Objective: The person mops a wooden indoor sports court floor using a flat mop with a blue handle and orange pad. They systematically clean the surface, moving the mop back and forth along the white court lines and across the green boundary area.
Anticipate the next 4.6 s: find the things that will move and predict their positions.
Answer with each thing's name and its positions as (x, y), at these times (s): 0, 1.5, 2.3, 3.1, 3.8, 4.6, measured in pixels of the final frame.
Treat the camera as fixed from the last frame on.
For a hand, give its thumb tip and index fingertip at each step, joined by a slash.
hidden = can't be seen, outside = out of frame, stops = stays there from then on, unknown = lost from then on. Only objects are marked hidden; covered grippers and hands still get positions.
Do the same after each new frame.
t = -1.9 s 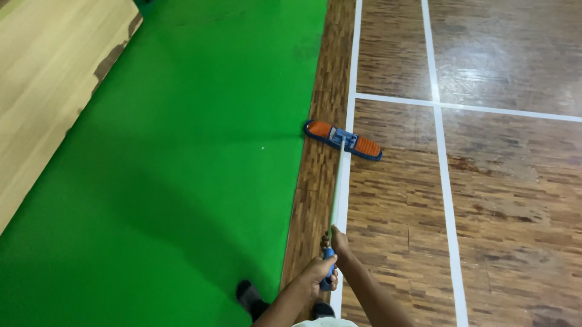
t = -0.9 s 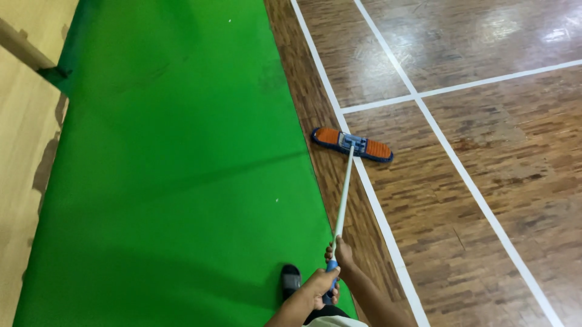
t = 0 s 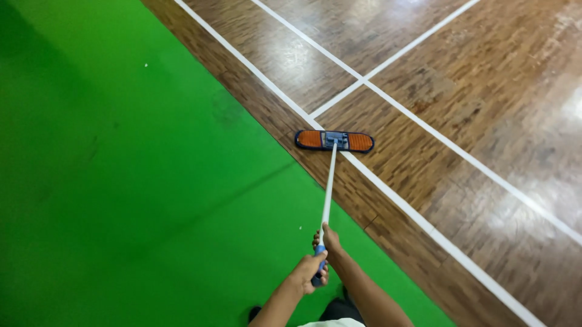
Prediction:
flat mop with orange pad and blue grip: (335, 142) (303, 99) (267, 101) (318, 74) (346, 55) (308, 58)
left hand: (326, 251)/(325, 261) (258, 179)/(254, 186) (203, 173)/(198, 178) (258, 145)/(254, 149) (297, 120)/(293, 125) (252, 126)/(247, 131)
right hand: (325, 221)/(319, 230) (280, 169)/(272, 175) (237, 169)/(228, 171) (275, 140)/(269, 144) (306, 118)/(302, 121) (262, 126)/(263, 128)

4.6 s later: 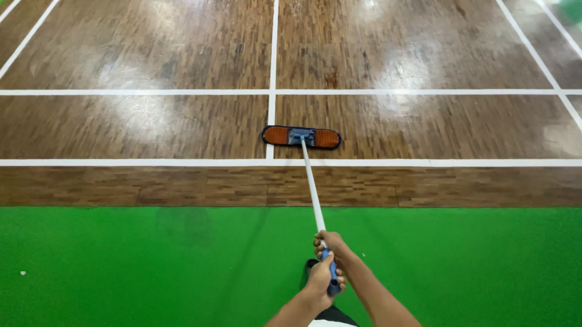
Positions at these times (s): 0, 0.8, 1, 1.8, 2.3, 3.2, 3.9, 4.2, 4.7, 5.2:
flat mop with orange pad and blue grip: (302, 138) (304, 124) (306, 109) (309, 103) (311, 106) (301, 70) (295, 64) (296, 64) (298, 57) (296, 49)
left hand: (332, 253)/(338, 263) (332, 225)/(339, 237) (329, 201)/(337, 214) (331, 194)/(336, 204) (339, 181)/(346, 192) (322, 138)/(327, 148) (318, 140)/(321, 147) (321, 134)/(324, 142) (318, 130)/(320, 138) (313, 111)/(314, 121)
right hand: (316, 235)/(318, 236) (317, 218)/(318, 223) (316, 196)/(316, 203) (320, 184)/(319, 190) (326, 176)/(325, 182) (313, 136)/(310, 142) (311, 136)/(308, 142) (314, 135)/(308, 142) (311, 129)/(305, 136) (298, 105)/(301, 118)

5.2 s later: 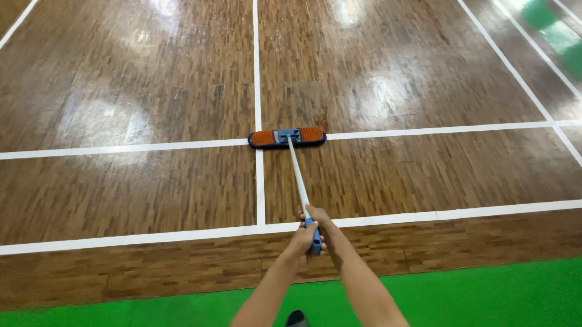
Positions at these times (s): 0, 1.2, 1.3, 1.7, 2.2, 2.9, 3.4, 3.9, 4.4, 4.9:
flat mop with orange pad and blue grip: (289, 138) (289, 149) (289, 143) (290, 113) (289, 90) (294, 104) (294, 101) (292, 93) (288, 81) (291, 84)
left hand: (318, 221)/(318, 229) (334, 249)/(337, 262) (330, 240)/(333, 250) (323, 193)/(327, 205) (313, 173)/(317, 186) (337, 196)/(346, 212) (327, 185)/(338, 195) (329, 166)/(329, 172) (324, 161)/(324, 164) (335, 166)/(336, 172)
right hand: (296, 205)/(300, 213) (317, 237)/(311, 239) (314, 228)/(312, 231) (311, 189)/(309, 195) (307, 172)/(302, 178) (321, 190)/(318, 196) (310, 179)/(312, 184) (307, 160)/(308, 163) (303, 154)/(304, 156) (316, 161)/(312, 166)

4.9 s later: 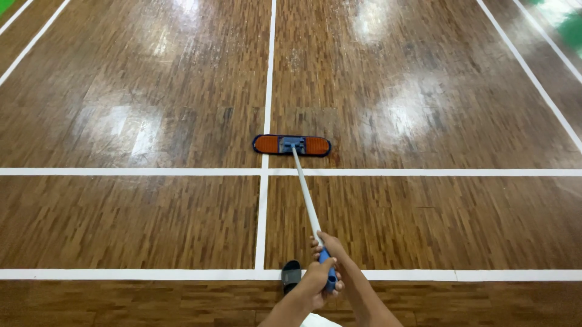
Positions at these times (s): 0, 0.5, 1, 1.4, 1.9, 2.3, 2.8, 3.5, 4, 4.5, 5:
flat mop with orange pad and blue grip: (293, 146) (295, 151) (295, 132) (293, 115) (285, 103) (284, 104) (285, 110) (288, 84) (290, 70) (291, 63) (292, 63)
left hand: (335, 259)/(336, 267) (338, 267)/(340, 277) (335, 235)/(337, 242) (326, 207)/(326, 211) (320, 183)/(320, 187) (316, 198)/(317, 203) (315, 195)/(316, 202) (314, 158)/(312, 164) (316, 142)/(317, 145) (317, 138)/(318, 142) (323, 132)/(323, 138)
right hand: (316, 230)/(311, 236) (318, 236)/(313, 242) (317, 209)/(312, 217) (311, 188)/(306, 194) (297, 165)/(298, 175) (306, 180)/(301, 187) (304, 181)/(299, 187) (304, 151)/(299, 157) (306, 136)/(301, 142) (307, 129)/(302, 134) (310, 131)/(305, 136)

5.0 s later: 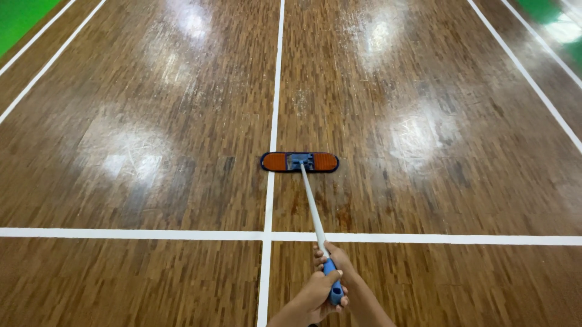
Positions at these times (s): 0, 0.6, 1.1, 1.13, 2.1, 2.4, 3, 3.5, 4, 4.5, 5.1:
flat mop with orange pad and blue grip: (301, 163) (301, 149) (303, 130) (302, 129) (305, 137) (304, 126) (300, 103) (298, 89) (298, 87) (296, 84) (296, 72)
left hand: (341, 272)/(341, 281) (337, 252)/(336, 258) (335, 226)/(337, 228) (335, 224)/(336, 227) (345, 229)/(344, 236) (342, 220)/(341, 224) (332, 185)/(332, 187) (324, 165)/(325, 168) (333, 156)/(330, 163) (327, 162)/(325, 163) (322, 142)/(321, 144)
right hand: (323, 240)/(316, 247) (322, 224)/(315, 231) (321, 201)/(315, 209) (321, 200)/(315, 208) (327, 207)/(320, 214) (325, 199)/(318, 206) (319, 172)/(313, 179) (313, 156)/(308, 161) (319, 154)/(313, 160) (314, 152)/(308, 157) (311, 134)/(306, 140)

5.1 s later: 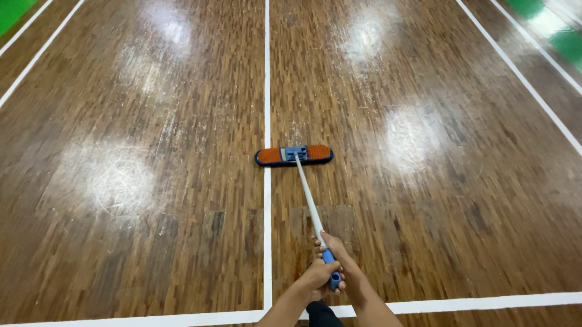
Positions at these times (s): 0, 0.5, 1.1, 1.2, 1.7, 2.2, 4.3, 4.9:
flat mop with orange pad and blue grip: (296, 155) (293, 133) (293, 146) (293, 150) (292, 144) (294, 121) (294, 89) (287, 73)
left hand: (339, 268)/(340, 271) (333, 232)/(332, 235) (340, 253)/(336, 257) (345, 259)/(340, 266) (339, 255)/(340, 257) (337, 219)/(338, 220) (333, 165)/(332, 167) (321, 141)/(321, 144)
right hand: (319, 229)/(313, 236) (314, 202)/(308, 209) (319, 223)/(314, 230) (321, 228)/(317, 237) (319, 220)/(314, 226) (317, 190)/(314, 196) (315, 148)/(310, 155) (307, 131)/(302, 138)

